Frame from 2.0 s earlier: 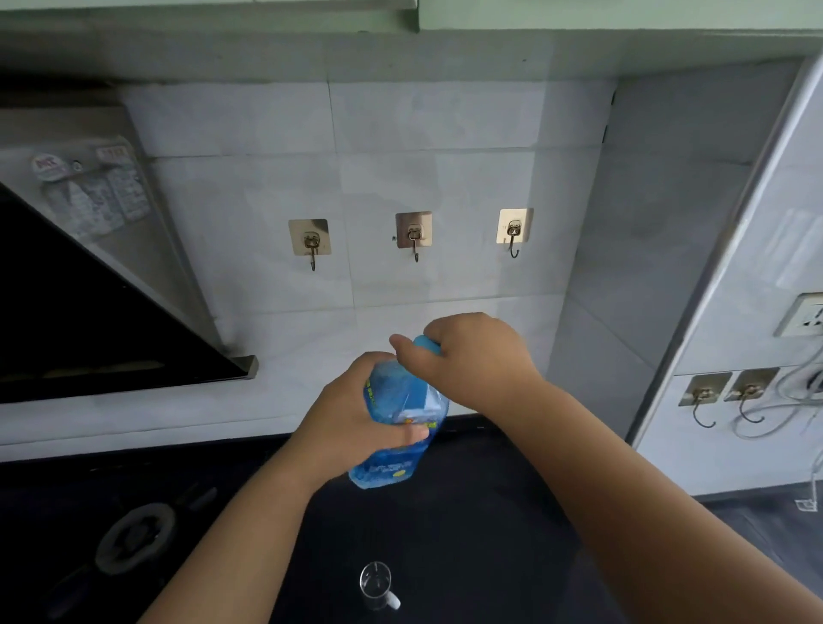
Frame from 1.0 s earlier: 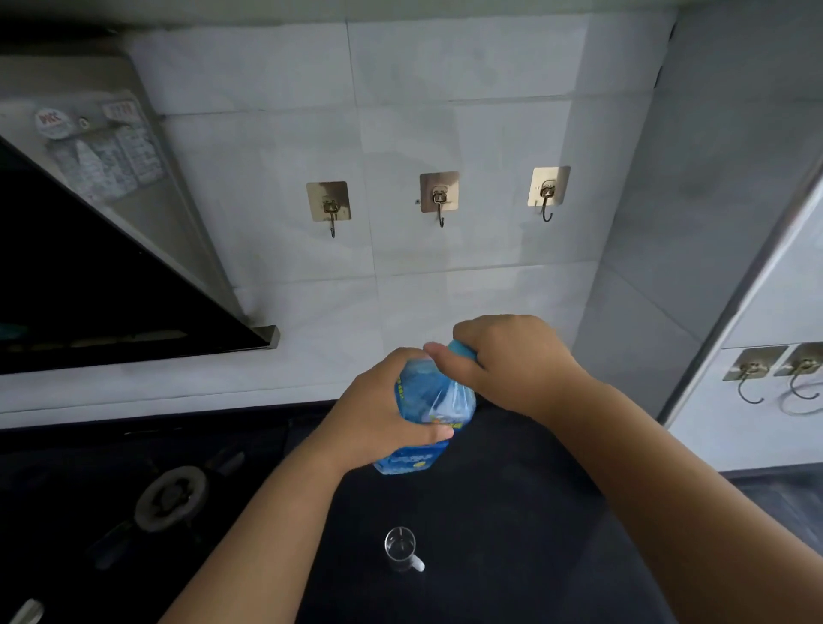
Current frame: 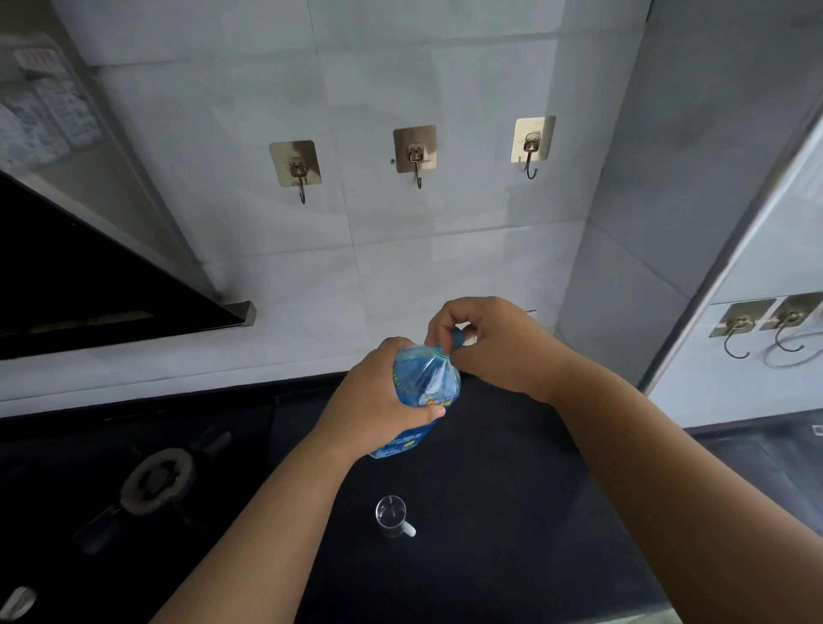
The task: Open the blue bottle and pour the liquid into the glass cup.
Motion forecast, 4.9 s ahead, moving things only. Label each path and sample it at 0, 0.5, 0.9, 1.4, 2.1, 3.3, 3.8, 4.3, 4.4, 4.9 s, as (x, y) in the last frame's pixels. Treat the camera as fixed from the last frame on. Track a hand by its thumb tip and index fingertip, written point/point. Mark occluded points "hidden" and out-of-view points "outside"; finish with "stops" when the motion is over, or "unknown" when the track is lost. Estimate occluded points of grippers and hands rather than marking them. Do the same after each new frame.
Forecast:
blue plastic bottle: (419, 395) (442, 408) (453, 426) (467, 476) (479, 481) (463, 485) (468, 439) (482, 380) (489, 378) (517, 375)
light blue bottle cap: (457, 338) (469, 354) (495, 383) (504, 463) (517, 515) hidden (517, 519) stops
small glass cup with handle: (391, 516) (391, 516) (391, 516) (391, 516) (391, 516) (391, 505) (402, 469) (401, 388) (403, 389) (412, 417)
left hand: (443, 412)/(420, 352) (463, 429)/(437, 367) (472, 440)/(448, 391) (476, 496)/(462, 451) (460, 518)/(446, 431) (388, 525)/(377, 530) (389, 486)/(399, 501) (382, 393)/(381, 432) (381, 391)/(378, 432) (392, 417)/(382, 457)
right hand: (463, 355)/(450, 353) (498, 367)/(478, 365) (481, 396)/(480, 390) (495, 474)/(511, 475) (518, 528)/(510, 498) (455, 516)/(478, 459) (461, 476)/(478, 415) (487, 408)/(483, 339) (494, 405)/(484, 335) (517, 406)/(491, 337)

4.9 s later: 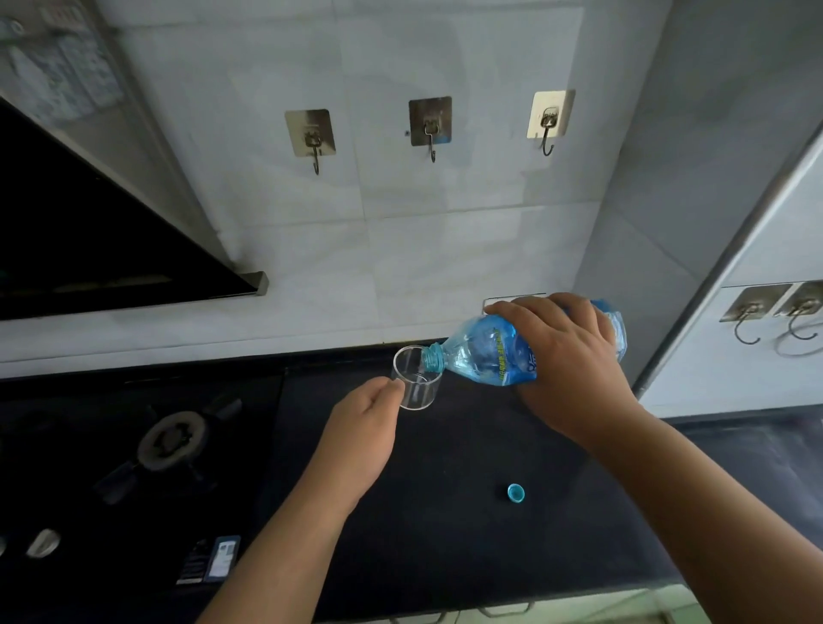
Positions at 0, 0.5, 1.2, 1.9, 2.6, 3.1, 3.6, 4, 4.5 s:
blue plastic bottle: (521, 345) (521, 338) (520, 335) (516, 332) (517, 331) (480, 367) (464, 436) (455, 469) (456, 481)
small glass cup with handle: (415, 377) (412, 378) (414, 375) (410, 366) (414, 361) (408, 363) (420, 406) (423, 436) (429, 446)
left hand: (396, 379)/(385, 416) (395, 382)/(379, 420) (398, 381)/(393, 414) (396, 376)/(389, 407) (400, 374)/(393, 403) (395, 383)/(400, 411) (406, 422)/(414, 440) (414, 456)/(425, 468) (419, 466)/(427, 478)
right hand: (519, 376)/(497, 306) (520, 372)/(488, 302) (516, 374)/(489, 303) (514, 371)/(485, 301) (512, 370)/(487, 302) (496, 392)/(485, 327) (464, 465)/(481, 409) (457, 498)/(470, 441) (457, 508)/(468, 453)

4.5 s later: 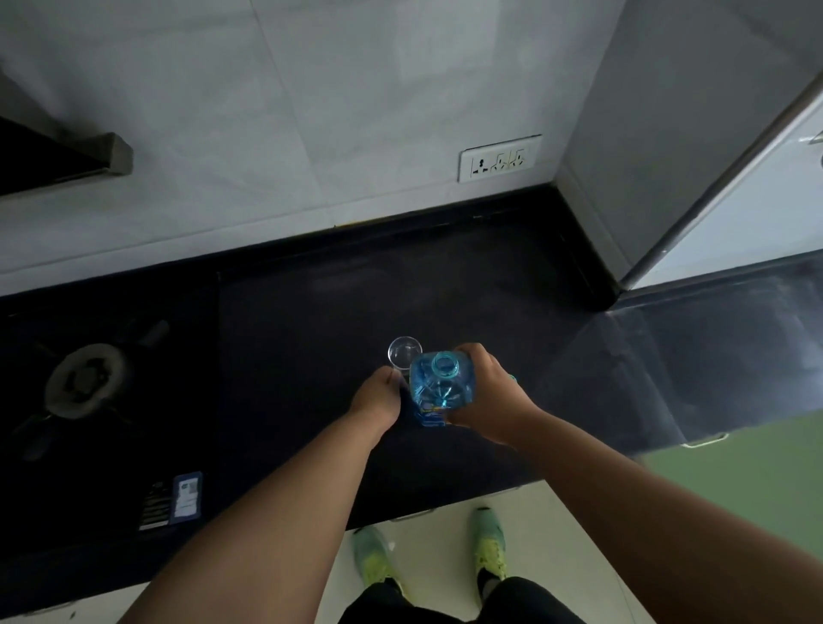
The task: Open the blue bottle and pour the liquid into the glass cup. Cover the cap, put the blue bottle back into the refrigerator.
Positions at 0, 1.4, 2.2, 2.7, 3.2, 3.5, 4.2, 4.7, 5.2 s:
blue plastic bottle: (441, 387) (435, 393) (447, 392) (466, 341) (432, 345) (428, 335) (427, 314) (419, 308) (424, 312)
light blue bottle cap: hidden hidden (493, 326) (510, 258) (500, 289) (486, 293) (487, 265) (487, 243) (468, 247)
left hand: (395, 371)/(407, 382) (442, 427)/(424, 360) (458, 421)/(439, 362) (481, 368)/(456, 293) (445, 388)/(433, 288) (437, 376)/(422, 275) (437, 359)/(423, 256) (427, 354)/(412, 252) (429, 360)/(418, 261)
right hand: (444, 417)/(453, 353) (495, 392)/(478, 359) (487, 339)/(498, 320) (496, 284)/(480, 236) (498, 302)/(456, 282) (449, 267)/(500, 282) (452, 227)/(500, 265) (442, 231)/(495, 258) (462, 215)/(499, 273)

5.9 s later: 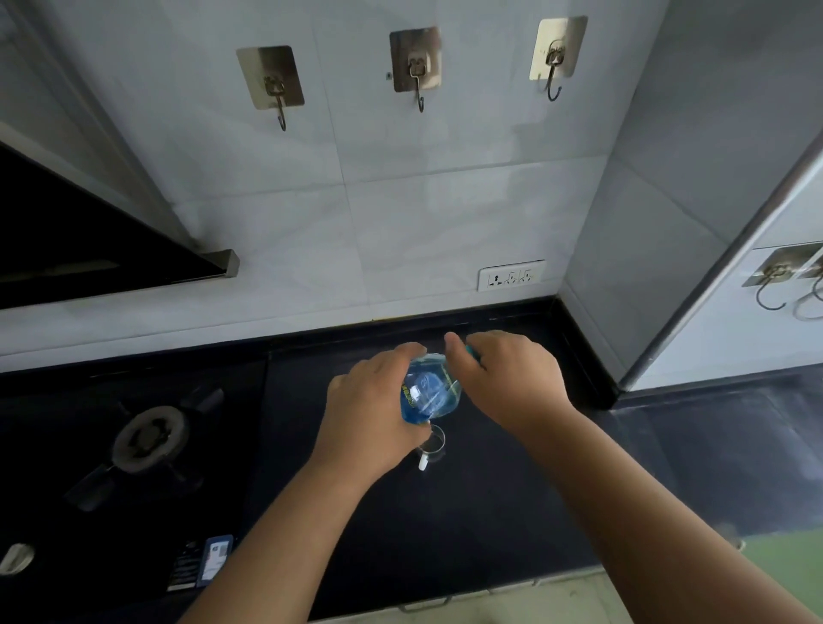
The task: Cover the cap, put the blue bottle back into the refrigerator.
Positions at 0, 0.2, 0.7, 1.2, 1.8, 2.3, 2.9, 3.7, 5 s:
blue plastic bottle: (428, 390) (417, 389) (326, 384) outside hidden hidden hidden hidden hidden
light blue bottle cap: (471, 351) (459, 346) (319, 298) outside hidden hidden hidden hidden hidden
left hand: (428, 424)/(420, 347) (422, 424)/(413, 348) (343, 406)/(311, 314) outside unknown
right hand: (449, 331)/(485, 373) (430, 330)/(470, 378) (372, 356)/(352, 399) (167, 609)/outside unknown

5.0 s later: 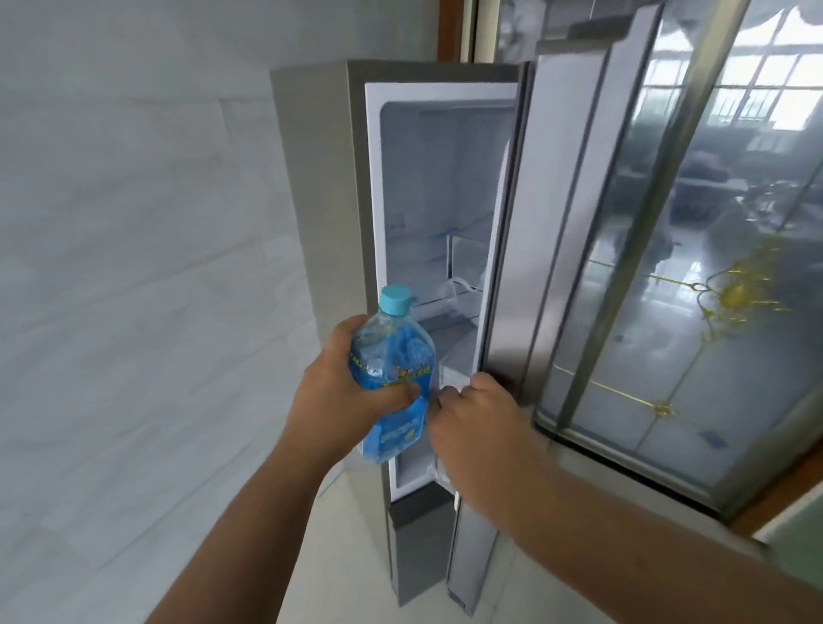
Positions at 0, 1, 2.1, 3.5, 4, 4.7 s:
blue plastic bottle: (393, 381) (667, 445) (590, 337) (396, 241) stops
light blue bottle cap: (396, 300) (771, 365) (641, 243) (400, 187) stops
dark grey refrigerator door: (540, 309) (731, 350) (732, 302) stops
left hand: (414, 391)/(373, 324) (717, 466)/(678, 381) (623, 346)/(593, 271) (409, 257)/(405, 237) (523, 283)/(531, 276) outside
right hand: (455, 461)/(454, 442) (803, 482)/(792, 411) (615, 360)/(601, 318) (416, 254)/(414, 230) (535, 295)/(531, 278) outside

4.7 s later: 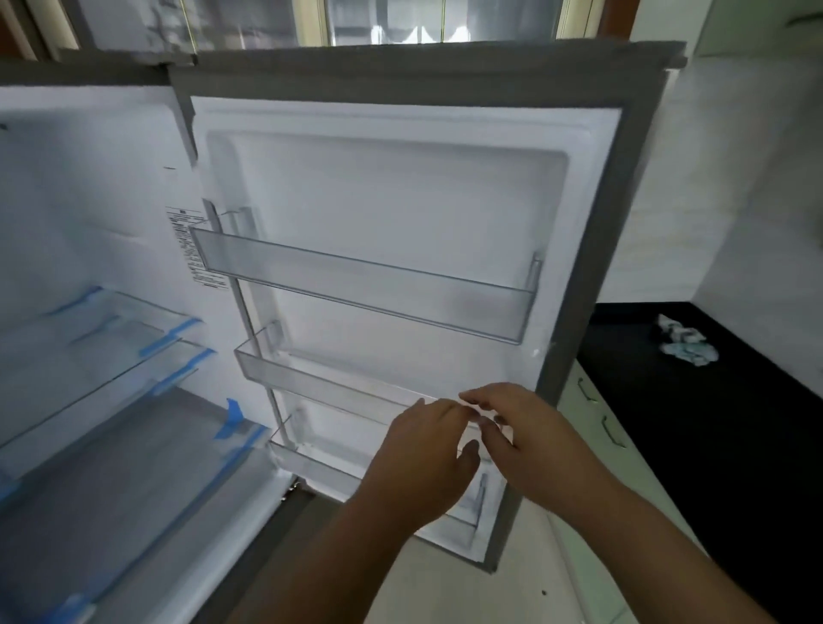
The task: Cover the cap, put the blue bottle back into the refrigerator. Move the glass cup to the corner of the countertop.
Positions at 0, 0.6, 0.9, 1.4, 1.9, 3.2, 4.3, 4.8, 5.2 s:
dark grey refrigerator door: (399, 296) (380, 320) (373, 342) (216, 436) (158, 411) (98, 361) hidden hidden hidden
left hand: (481, 434)/(480, 407) (482, 467)/(457, 467) (410, 538)/(389, 532) outside outside outside outside unknown
right hand: (478, 417)/(459, 397) (546, 402)/(579, 365) (501, 478)/(568, 400) outside/(239, 565) outside outside outside unknown

